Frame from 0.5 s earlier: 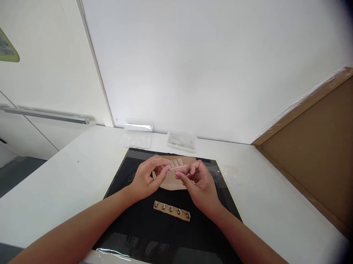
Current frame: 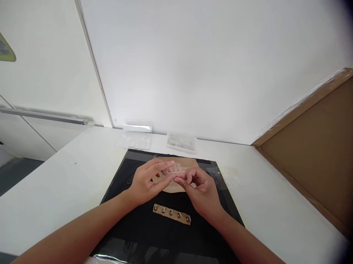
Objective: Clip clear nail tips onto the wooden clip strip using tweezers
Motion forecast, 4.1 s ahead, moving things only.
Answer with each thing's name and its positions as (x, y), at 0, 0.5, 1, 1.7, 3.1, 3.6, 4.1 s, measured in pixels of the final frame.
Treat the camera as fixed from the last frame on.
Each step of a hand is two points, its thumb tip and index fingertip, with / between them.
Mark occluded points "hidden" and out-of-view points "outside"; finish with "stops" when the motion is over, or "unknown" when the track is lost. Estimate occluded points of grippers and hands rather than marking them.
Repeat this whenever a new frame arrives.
left hand: (172, 176)/(175, 164) (170, 177)/(176, 159) (173, 180)/(177, 158) (173, 180)/(171, 153) (171, 183)/(173, 171) (169, 174)/(173, 174) (170, 172)/(171, 170)

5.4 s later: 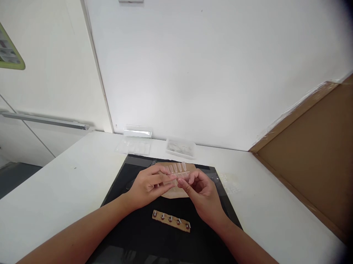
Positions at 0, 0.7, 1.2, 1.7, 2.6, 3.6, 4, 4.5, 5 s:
left hand: (172, 185)/(177, 178) (172, 183)/(171, 173) (170, 180)/(171, 171) (170, 180)/(173, 170) (167, 181)/(175, 175) (169, 188)/(178, 181) (170, 186)/(181, 182) (170, 185)/(179, 179) (168, 180)/(176, 176)
right hand: (181, 180)/(191, 186) (179, 182)/(190, 187) (178, 183)/(189, 187) (179, 181)/(186, 181) (177, 184)/(184, 182) (176, 190)/(187, 190) (177, 189)/(187, 189) (178, 184)/(185, 184) (177, 191)/(180, 179)

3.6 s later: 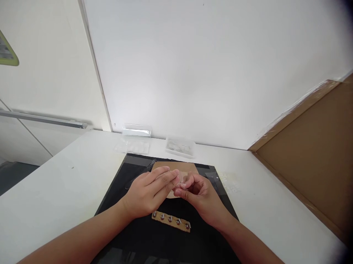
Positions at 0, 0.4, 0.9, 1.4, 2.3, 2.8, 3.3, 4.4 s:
left hand: (169, 188)/(178, 181) (170, 186)/(181, 182) (170, 184)/(179, 179) (168, 180)/(176, 176) (171, 184)/(178, 182) (168, 184)/(178, 182) (170, 188)/(179, 185) (173, 178)/(176, 173)
right hand: (176, 190)/(187, 190) (177, 189)/(187, 189) (178, 184)/(185, 184) (177, 191)/(180, 179) (182, 187)/(178, 183) (184, 185)/(177, 180) (182, 179)/(180, 179) (182, 180)/(179, 167)

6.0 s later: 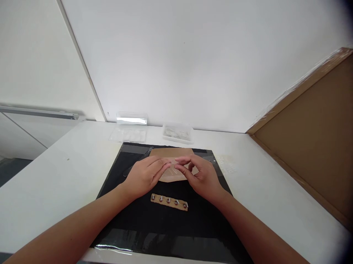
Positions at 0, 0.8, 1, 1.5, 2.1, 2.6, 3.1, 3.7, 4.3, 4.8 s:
left hand: (168, 167)/(172, 164) (167, 170)/(174, 164) (165, 168)/(172, 163) (163, 167)/(170, 165) (168, 167)/(172, 162) (165, 169)/(174, 169) (169, 175)/(177, 170) (175, 175)/(175, 164) (170, 170)/(174, 165) (174, 176)/(175, 166)
right hand: (176, 166)/(175, 160) (176, 164)/(173, 161) (174, 164)/(169, 161) (171, 171)/(169, 162) (174, 166)/(173, 165) (175, 167)/(176, 167) (177, 165)/(177, 165) (181, 163)/(179, 166) (180, 165)/(177, 168) (181, 163)/(179, 165)

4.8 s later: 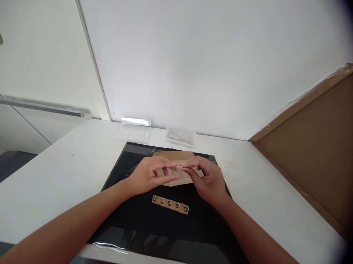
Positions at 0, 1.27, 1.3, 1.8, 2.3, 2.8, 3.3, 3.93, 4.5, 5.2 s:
left hand: (178, 178)/(179, 168) (167, 168)/(170, 164) (167, 168)/(170, 165) (166, 168)/(172, 163) (172, 171)/(171, 169) (175, 172)/(173, 176) (167, 162)/(170, 159) (168, 174)/(181, 164) (172, 167)/(176, 164) (174, 170)/(178, 170)
right hand: (185, 166)/(183, 167) (182, 165)/(182, 165) (182, 165)/(182, 165) (181, 166)/(182, 166) (179, 170)/(179, 171) (183, 173)/(180, 178) (185, 170)/(183, 172) (182, 169)/(183, 166) (176, 177)/(180, 159) (183, 169)/(180, 164)

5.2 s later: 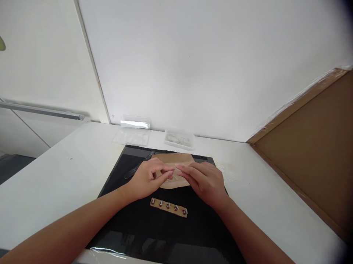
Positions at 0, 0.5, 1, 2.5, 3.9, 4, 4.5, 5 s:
clear plastic sprue of nail tips: (175, 170) (175, 172) (175, 175) (158, 154) (152, 153) stops
left hand: (172, 172)/(177, 172) (170, 176)/(175, 174) (167, 177)/(177, 175) (150, 153)/(151, 157) (161, 174)/(155, 179) (162, 178)/(160, 179) (160, 169)/(171, 168) (157, 168)/(164, 169)
right hand: (181, 171)/(178, 166) (181, 171)/(177, 168) (180, 173)/(177, 176) (188, 161)/(187, 161) (187, 163)/(186, 163) (188, 163)/(186, 163) (188, 163)/(186, 163) (191, 160)/(188, 161)

